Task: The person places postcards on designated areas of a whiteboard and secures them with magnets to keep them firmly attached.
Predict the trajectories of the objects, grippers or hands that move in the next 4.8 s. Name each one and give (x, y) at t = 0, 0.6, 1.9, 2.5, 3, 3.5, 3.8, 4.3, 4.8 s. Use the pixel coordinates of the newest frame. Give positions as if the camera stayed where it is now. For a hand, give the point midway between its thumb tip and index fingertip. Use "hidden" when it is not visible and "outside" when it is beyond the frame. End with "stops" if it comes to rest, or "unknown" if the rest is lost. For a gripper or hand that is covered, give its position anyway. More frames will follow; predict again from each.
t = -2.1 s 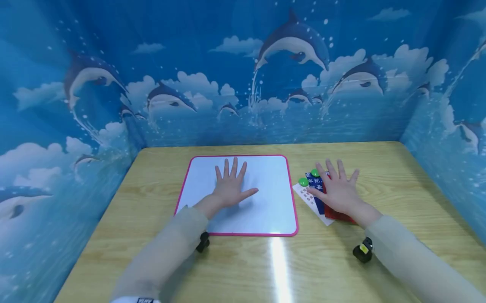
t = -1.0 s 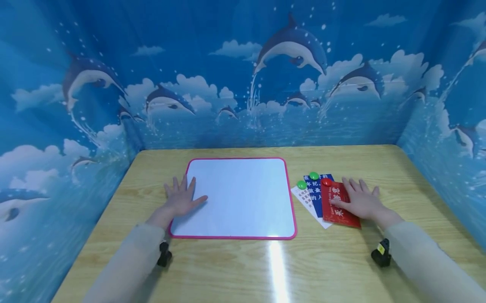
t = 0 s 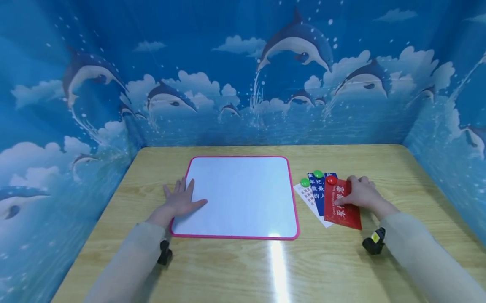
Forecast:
red postcard: (342, 203) (342, 203) (356, 206) (321, 200) (286, 199) (275, 198) stops
right hand: (343, 193) (352, 188) (366, 187) (330, 180) (297, 178) (283, 178) (285, 175) (308, 169) (327, 174)

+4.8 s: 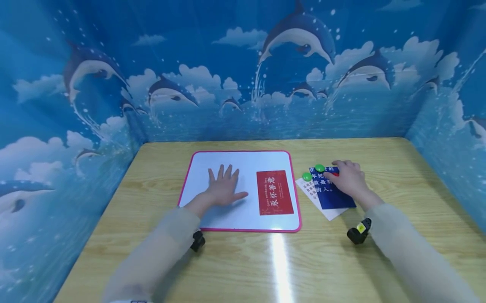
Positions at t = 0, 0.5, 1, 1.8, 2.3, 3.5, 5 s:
red round magnet: (336, 174) hidden hidden (336, 177) (335, 176) (320, 169) (277, 169)
right hand: (329, 168) (333, 165) (336, 166) (337, 176) (336, 176) (320, 170) (276, 169)

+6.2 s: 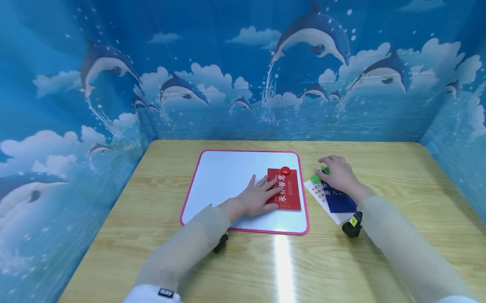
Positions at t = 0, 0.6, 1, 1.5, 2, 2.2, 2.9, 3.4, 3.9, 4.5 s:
blue postcard: (338, 195) (338, 195) (338, 195) (343, 191) (341, 190) (341, 189) (341, 190) (344, 190) (350, 195) (365, 199)
right hand: (317, 166) (341, 176) (342, 183) (339, 182) (339, 180) (340, 180) (347, 176) (353, 175) (358, 178) (374, 182)

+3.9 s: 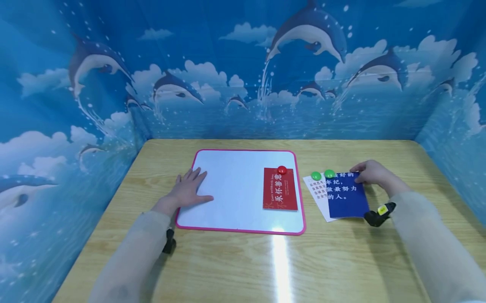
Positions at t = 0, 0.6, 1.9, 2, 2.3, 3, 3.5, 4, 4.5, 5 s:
blue postcard: (346, 194) (362, 198) (334, 188) (328, 187) (314, 187) (277, 187) (258, 186) (253, 188) (248, 192) (248, 192)
right hand: (354, 177) (370, 180) (346, 169) (340, 168) (326, 168) (291, 168) (272, 166) (266, 167) (261, 165) (275, 165)

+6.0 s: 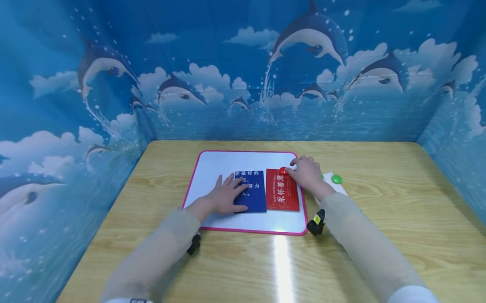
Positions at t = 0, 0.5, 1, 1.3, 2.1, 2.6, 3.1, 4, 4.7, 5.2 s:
green round magnet: (336, 179) (336, 179) (336, 179) (336, 179) (336, 179) (337, 179) (337, 179) (336, 178) (329, 173) (318, 170)
right hand: (289, 168) (294, 169) (307, 169) (312, 169) (331, 175) (337, 178) (339, 180) (337, 180) (330, 174) (318, 171)

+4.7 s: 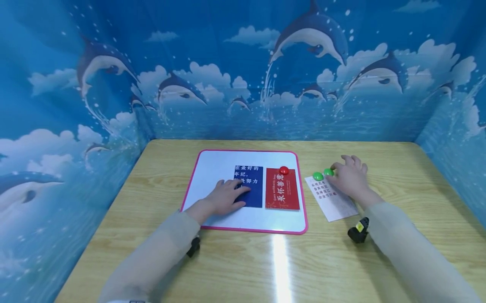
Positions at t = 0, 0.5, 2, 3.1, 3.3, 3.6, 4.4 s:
green round magnet: (329, 173) (318, 169) (253, 166) (248, 169) stops
right hand: (330, 173) (318, 170) (252, 167) (249, 166) (255, 164) (269, 164) (311, 171)

